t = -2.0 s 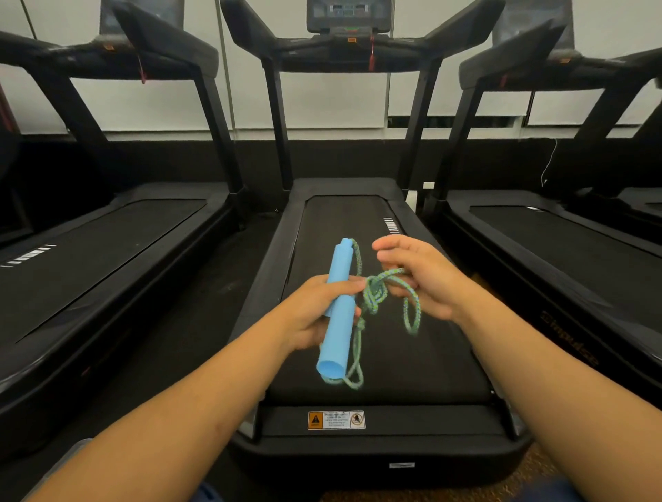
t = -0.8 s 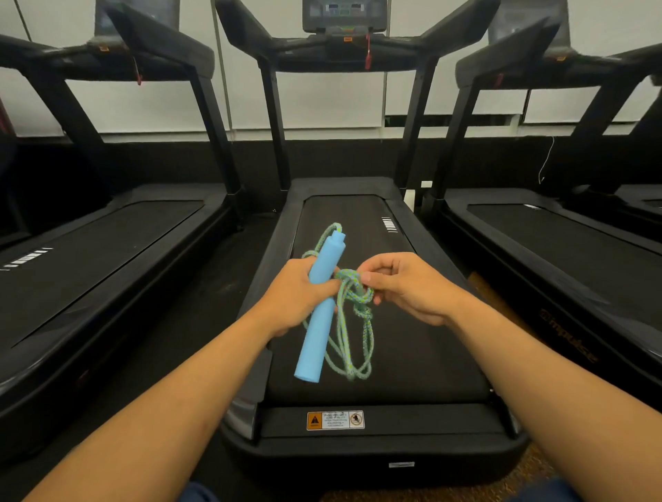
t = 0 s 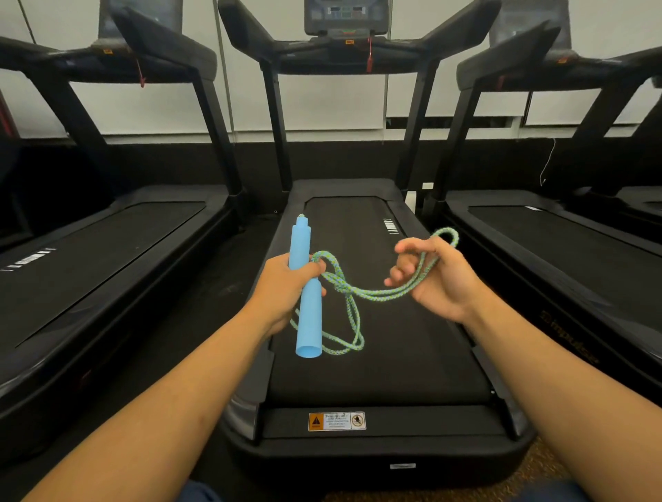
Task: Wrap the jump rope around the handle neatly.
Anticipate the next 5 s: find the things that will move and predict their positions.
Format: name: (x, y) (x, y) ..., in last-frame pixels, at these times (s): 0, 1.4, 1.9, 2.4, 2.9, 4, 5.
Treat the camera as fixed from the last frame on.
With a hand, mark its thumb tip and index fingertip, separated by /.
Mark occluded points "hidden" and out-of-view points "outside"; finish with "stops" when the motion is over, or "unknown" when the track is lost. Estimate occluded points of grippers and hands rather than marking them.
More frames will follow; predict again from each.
green jump rope with blue handles: (333, 285) (345, 315) (349, 304) (356, 300) (350, 302) (351, 294) (351, 296)
left hand: (325, 262)/(315, 266) (335, 284)/(329, 288) (368, 289)/(352, 291) (354, 285)/(353, 288) (355, 280)/(355, 281) (347, 279)/(339, 283) (350, 282)/(342, 289)
right hand: (409, 242)/(391, 253) (379, 291)/(373, 295) (366, 283)/(358, 287) (369, 282)/(356, 289) (366, 287)/(360, 286) (375, 272)/(373, 273) (372, 281)/(368, 279)

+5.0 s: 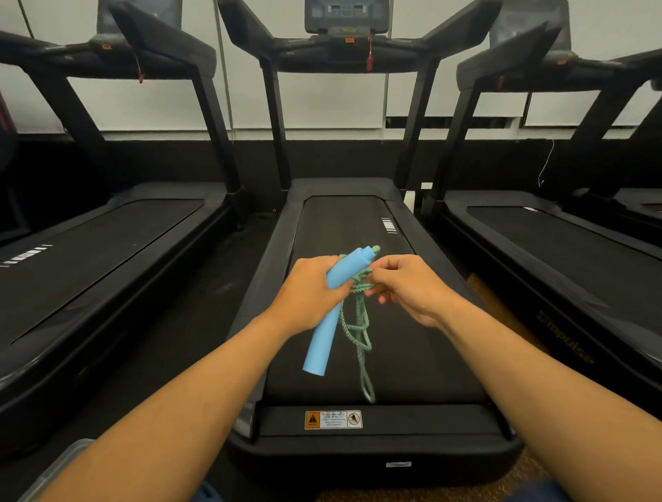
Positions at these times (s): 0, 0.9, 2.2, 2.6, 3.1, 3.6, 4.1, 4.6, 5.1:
green jump rope with blue handles: (349, 295) (345, 270) (381, 311) (395, 309) (401, 308) (362, 292) (344, 301) (353, 298) (367, 287)
left hand: (347, 281)/(339, 287) (327, 270)/(313, 275) (348, 302)/(344, 302) (399, 328)/(380, 314) (390, 294)/(386, 297) (348, 261)/(348, 262) (346, 260)/(346, 264) (336, 256)/(336, 264) (288, 243)/(286, 248)
right hand: (369, 280)/(365, 278) (411, 261)/(417, 255) (396, 246)/(405, 246) (403, 222)/(418, 231) (414, 220)/(424, 224) (433, 248)/(426, 235) (346, 298)/(356, 285) (384, 279)/(371, 279) (432, 262)/(426, 255)

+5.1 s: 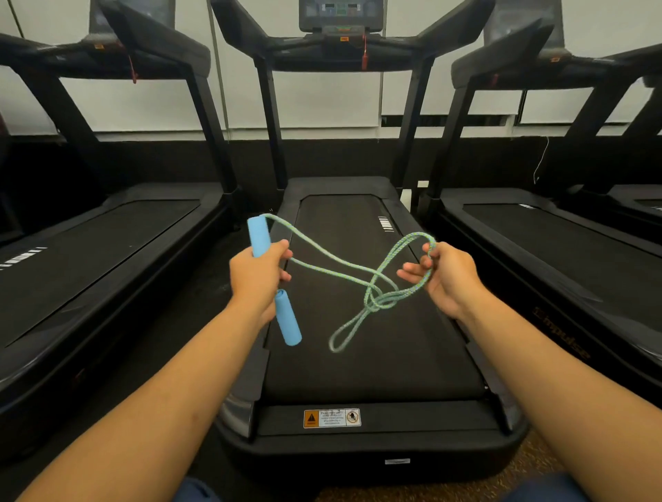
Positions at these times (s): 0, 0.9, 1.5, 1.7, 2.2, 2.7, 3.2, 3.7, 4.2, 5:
green jump rope with blue handles: (364, 285) (378, 311) (358, 279) (358, 280) (345, 278) (336, 281) (331, 279) (344, 291) (338, 294) (368, 330)
left hand: (284, 242)/(282, 247) (335, 287)/(329, 292) (368, 287)/(365, 291) (368, 286)/(359, 285) (353, 284)/(346, 285) (339, 288)/(332, 291) (326, 287)/(321, 289) (346, 282)/(344, 283) (346, 272)/(348, 269) (342, 294)/(347, 295)
right hand: (428, 259)/(422, 252) (424, 242)/(418, 235) (399, 243)/(392, 230) (399, 248)/(394, 236) (358, 305)/(371, 270) (364, 281)/(367, 282) (440, 217)/(418, 240) (366, 294)/(370, 291) (322, 329)/(326, 334) (363, 278)/(357, 275)

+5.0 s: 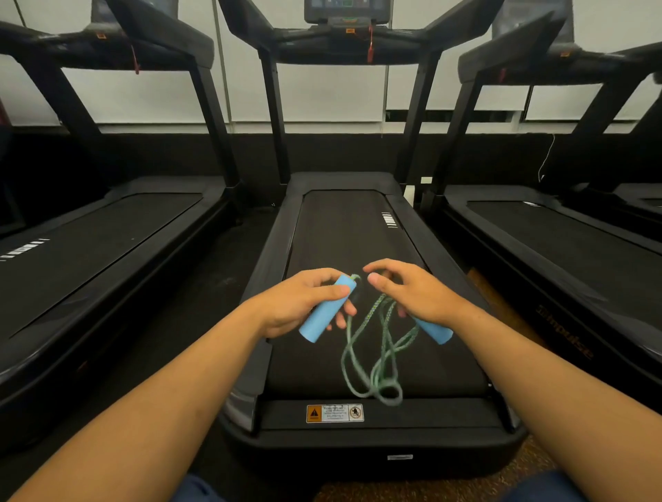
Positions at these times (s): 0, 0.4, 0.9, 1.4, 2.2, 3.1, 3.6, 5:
green jump rope with blue handles: (374, 326) (360, 328) (364, 331) (369, 343) (360, 305) (365, 313) (354, 301) (343, 291)
left hand: (349, 289)/(354, 290) (347, 253)/(343, 271) (374, 294)/(408, 262) (318, 292)/(338, 270) (344, 323)/(376, 316) (331, 318)/(360, 303) (345, 311)/(377, 298) (333, 271)/(366, 252)
right hand: (370, 273)/(364, 271) (350, 301)/(344, 311) (359, 301)/(347, 303) (345, 311)/(352, 328) (378, 261)/(381, 275) (362, 264)/(367, 282) (370, 268)/(372, 278) (342, 294)/(344, 312)

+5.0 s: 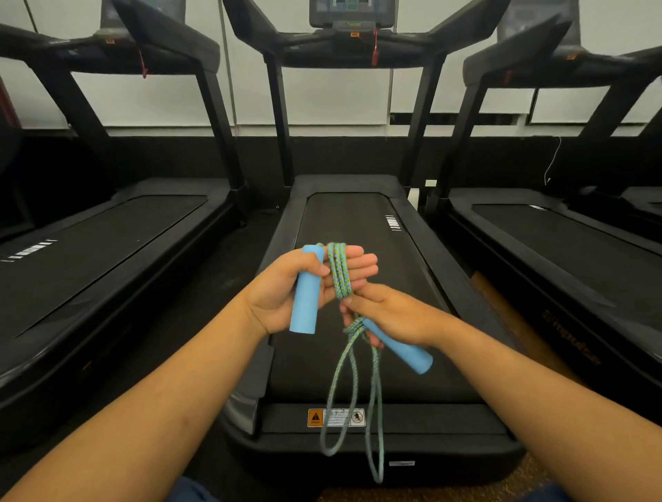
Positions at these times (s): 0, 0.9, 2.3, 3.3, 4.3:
green jump rope with blue handles: (343, 295) (319, 259) (338, 309) (316, 293) (316, 267)
left hand: (333, 274)/(367, 256) (287, 230)/(310, 202) (311, 328)/(346, 317) (311, 289)/(335, 262) (308, 256)/(330, 230)
right hand: (343, 298)/(344, 316) (358, 322)/(350, 319) (386, 245)/(385, 261) (331, 360)/(335, 370) (338, 368)/(336, 377)

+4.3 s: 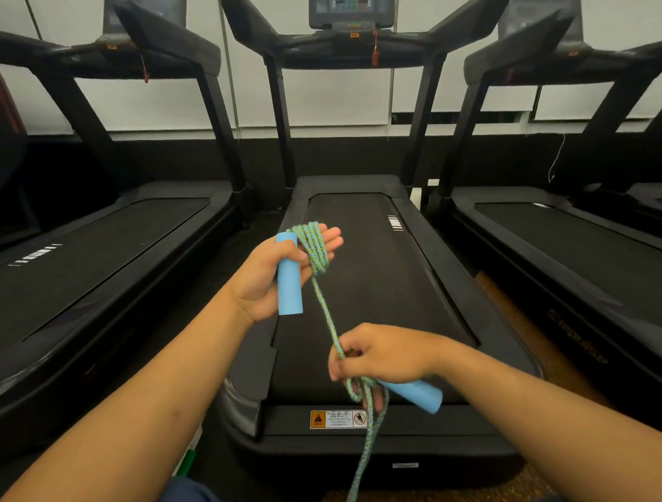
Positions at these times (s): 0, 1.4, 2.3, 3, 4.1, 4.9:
green jump rope with blue handles: (316, 269) (300, 276) (338, 274) (351, 315) (265, 265) (351, 292)
left hand: (308, 258)/(330, 231) (300, 271)/(317, 245) (333, 269)/(367, 239) (332, 331)/(369, 322) (267, 256)/(276, 232) (339, 309)/(375, 286)
right hand: (339, 370)/(336, 379) (350, 349)/(342, 357) (338, 334)/(330, 349) (384, 268)/(379, 279) (345, 377)/(337, 381) (376, 284)/(370, 295)

